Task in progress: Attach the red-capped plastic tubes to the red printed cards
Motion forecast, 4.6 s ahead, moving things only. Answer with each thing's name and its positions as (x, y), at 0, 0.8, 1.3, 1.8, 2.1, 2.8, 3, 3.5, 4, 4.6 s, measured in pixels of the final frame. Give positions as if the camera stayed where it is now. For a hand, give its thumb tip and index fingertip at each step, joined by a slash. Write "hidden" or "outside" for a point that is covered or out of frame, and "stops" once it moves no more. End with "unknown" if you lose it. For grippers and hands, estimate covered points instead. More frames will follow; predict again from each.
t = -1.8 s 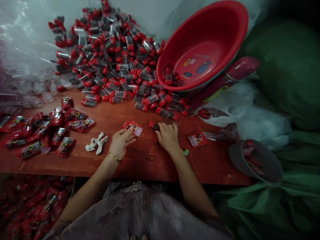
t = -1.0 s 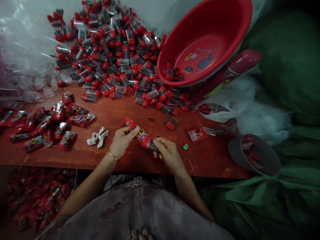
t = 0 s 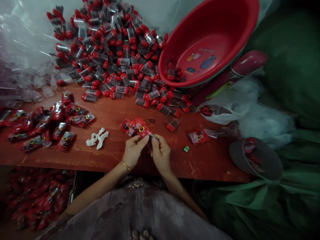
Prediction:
red printed card sleeve: (141, 127) (138, 129) (139, 129) (139, 128) (133, 126) (129, 130) (128, 131) hidden hidden hidden
red-capped clear plastic tube: (151, 138) (148, 137) (150, 139) (149, 139) (142, 138) (136, 140) (136, 137) hidden hidden hidden
red-capped clear plastic tube: (174, 124) (174, 124) (174, 124) (174, 124) (174, 124) (174, 124) (174, 124) (163, 126) (147, 123) (147, 123)
left hand: (150, 136)/(150, 138) (150, 132)/(149, 137) (152, 137)/(154, 134) (153, 134)/(155, 138) (142, 127)/(145, 132) (137, 132)/(145, 135) (139, 134)/(145, 139) (63, 109)/(82, 109) (123, 130)/(117, 120) (135, 133)/(134, 129)
right hand: (152, 139)/(149, 137) (148, 137)/(143, 139) (149, 141)/(145, 141) (148, 140)/(144, 140) (144, 142)/(139, 140) (138, 140)/(139, 143) (133, 138)/(139, 143) (156, 128)/(162, 120) (132, 130)/(129, 128) (137, 132)/(135, 140)

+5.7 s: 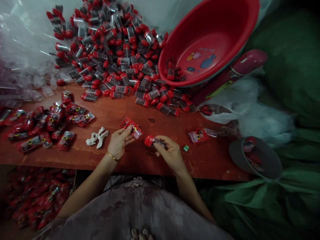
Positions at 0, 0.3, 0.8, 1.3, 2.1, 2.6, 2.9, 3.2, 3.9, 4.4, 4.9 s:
red printed card sleeve: (134, 129) (138, 133) (138, 129) (138, 123) (133, 126) (139, 129) (139, 132) (138, 129) (141, 133) (141, 128) (140, 128)
red-capped clear plastic tube: (155, 143) (152, 146) (151, 139) (148, 134) (150, 138) (147, 142) (148, 142) (149, 140) (149, 144) (152, 136) (151, 135)
left hand: (134, 126)/(130, 132) (139, 130)/(138, 132) (145, 134)/(143, 133) (140, 130)/(140, 132) (133, 122)/(131, 127) (140, 129)/(138, 131) (141, 130)/(139, 133) (137, 127)/(135, 130) (141, 132)/(141, 134) (147, 136)/(143, 139) (145, 134)/(144, 136)
right hand: (153, 143)/(152, 140) (150, 144)/(150, 144) (148, 139)/(147, 137) (147, 135)/(147, 135) (155, 137)/(151, 136) (151, 140)/(148, 139) (152, 141)/(148, 139) (150, 143)/(148, 137) (151, 142)/(148, 140) (151, 139)/(150, 135) (151, 138)/(149, 134)

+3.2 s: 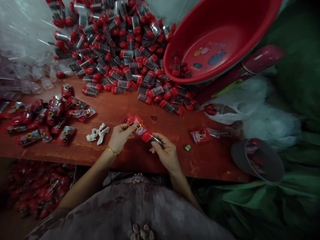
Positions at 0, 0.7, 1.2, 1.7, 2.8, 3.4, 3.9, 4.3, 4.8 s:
red printed card sleeve: (139, 127) (143, 130) (143, 125) (142, 126) (149, 120) (145, 121) stops
red-capped clear plastic tube: (151, 139) (151, 142) (154, 135) (153, 134) (154, 136) (156, 134) stops
left hand: (140, 124)/(137, 128) (144, 130)/(143, 132) (149, 134)/(145, 137) (147, 133)/(146, 134) (159, 132)/(160, 130) (158, 127)/(164, 131) (156, 129)/(154, 140) (159, 123)/(158, 128) (158, 124)/(161, 125)
right hand: (152, 142)/(150, 135) (153, 140)/(150, 138) (153, 137)/(152, 133) (153, 136)/(151, 132) (151, 139)/(147, 142) (154, 137)/(150, 137) (157, 136)/(152, 139) (153, 139)/(151, 137) (152, 136)/(150, 136)

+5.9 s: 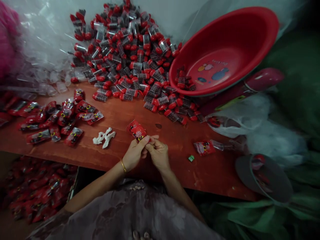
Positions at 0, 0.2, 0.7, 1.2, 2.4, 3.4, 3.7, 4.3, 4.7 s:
red printed card sleeve: (139, 132) (138, 132) (74, 112) (98, 117) stops
red-capped clear plastic tube: (146, 140) (145, 140) (75, 113) (98, 121) stops
red printed card sleeve: (137, 128) (137, 128) (137, 128) (135, 129) (135, 127) (145, 127) (154, 128) (159, 136) (158, 135)
red-capped clear plastic tube: (171, 115) (171, 115) (171, 114) (163, 133) stops
left hand: (149, 136)/(156, 139) (147, 136)/(154, 140) (69, 109)/(81, 109) (78, 118)/(85, 117) (135, 129)/(133, 123) (147, 127)/(140, 120) (147, 127)/(144, 127) (150, 131)/(146, 129) (150, 131)/(148, 133)
right hand: (145, 143)/(147, 150) (142, 142)/(145, 150) (162, 120)/(166, 113) (138, 132)/(136, 127) (139, 130)/(137, 130) (143, 132)/(140, 131) (147, 133)/(147, 127) (155, 137)/(151, 138) (156, 137)/(152, 140)

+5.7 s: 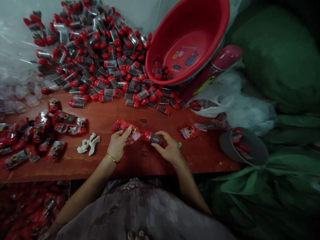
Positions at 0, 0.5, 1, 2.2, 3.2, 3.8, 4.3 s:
red printed card sleeve: (131, 131) (136, 134) (134, 132) (136, 127) (140, 125) (146, 125) (149, 122)
red-capped clear plastic tube: (153, 138) (149, 146) (149, 142) (148, 140) (151, 139) (152, 141) (152, 137)
left hand: (134, 127)/(132, 131) (138, 130)/(138, 130) (143, 133)/(140, 135) (151, 139)/(152, 137) (150, 137)/(151, 138) (154, 132)/(156, 133) (151, 131)/(151, 142)
right hand: (154, 142)/(155, 135) (150, 151)/(151, 142) (148, 147)/(151, 138) (147, 143)/(144, 144) (149, 141)/(147, 142) (151, 143)/(146, 142) (156, 139)/(151, 145)

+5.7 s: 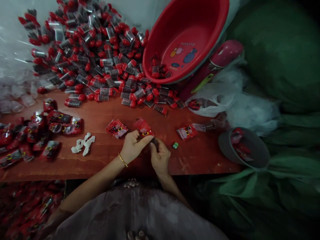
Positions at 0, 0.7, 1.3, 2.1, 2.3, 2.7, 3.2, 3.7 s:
red printed card sleeve: (143, 128) (147, 139) (148, 138) (149, 139) (149, 139) (42, 118) hidden hidden
red-capped clear plastic tube: (154, 141) (154, 141) (155, 141) (155, 141) (154, 140) (45, 122) hidden hidden
bunch of red-capped plastic tubes: hidden hidden hidden (135, 96) (135, 96) (135, 96) (133, 90) (139, 114)
left hand: (152, 135)/(150, 137) (151, 144)/(151, 135) (150, 143)/(151, 135) (147, 143)/(149, 137) (148, 144)/(149, 136) (72, 121)/(80, 125) (86, 120)/(88, 114) (126, 142)/(125, 130)
right hand: (151, 143)/(149, 139) (155, 141)/(153, 142) (155, 141)/(153, 141) (148, 141)/(148, 139) (148, 142)/(148, 140) (132, 103)/(135, 93) (118, 91)/(122, 81) (128, 110)/(128, 98)

